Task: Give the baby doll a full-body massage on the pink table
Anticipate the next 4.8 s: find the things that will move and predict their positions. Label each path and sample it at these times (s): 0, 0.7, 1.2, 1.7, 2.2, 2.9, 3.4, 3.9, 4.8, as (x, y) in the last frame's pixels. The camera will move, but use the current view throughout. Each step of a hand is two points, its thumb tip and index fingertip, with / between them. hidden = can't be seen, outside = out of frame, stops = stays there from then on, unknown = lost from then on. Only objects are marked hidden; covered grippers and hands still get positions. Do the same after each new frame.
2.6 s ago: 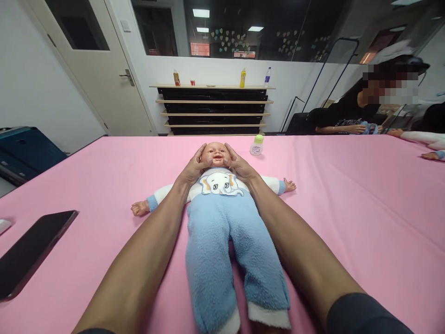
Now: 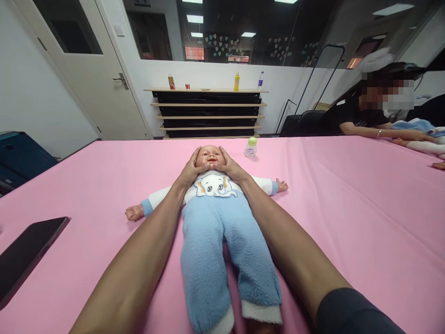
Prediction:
left hand: (210, 164)/(201, 146) (210, 165)/(201, 147) (211, 166)/(201, 146) (208, 161)/(201, 146) (204, 158)/(200, 147) (207, 160)/(201, 147) (198, 164)/(197, 161) (181, 196)/(177, 191) outside/(252, 331)
right hand: (215, 163)/(221, 147) (216, 164)/(221, 147) (214, 163)/(221, 146) (219, 154)/(221, 146) (218, 157)/(220, 146) (220, 156)/(221, 147) (230, 162)/(227, 162) (260, 186)/(260, 183) (268, 195)/(270, 176)

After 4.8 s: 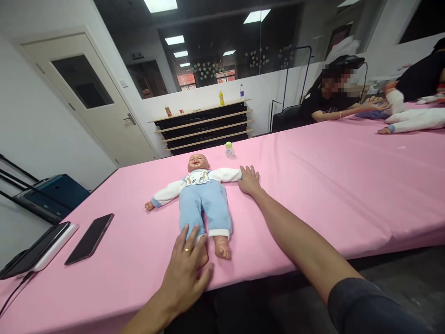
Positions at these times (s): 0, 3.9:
left hand: (208, 263)/(211, 235) (184, 175)/(188, 167)
right hand: (243, 180)/(243, 167) (204, 182)/(204, 169)

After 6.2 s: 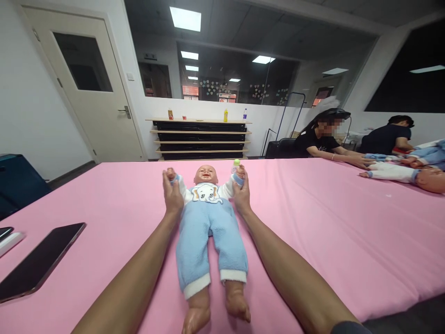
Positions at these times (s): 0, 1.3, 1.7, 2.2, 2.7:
left hand: (176, 181)/(167, 171) (186, 180)/(190, 171) (193, 183)/(196, 173) (159, 188)/(155, 182) (197, 183)/(207, 180)

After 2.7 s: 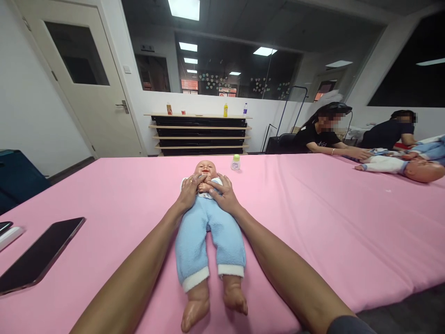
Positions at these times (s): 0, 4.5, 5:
left hand: (196, 178)/(206, 175) (193, 182)/(195, 171) (163, 181)/(155, 175)
right hand: (210, 191)/(208, 183) (214, 190)/(213, 178) (251, 182)/(254, 178)

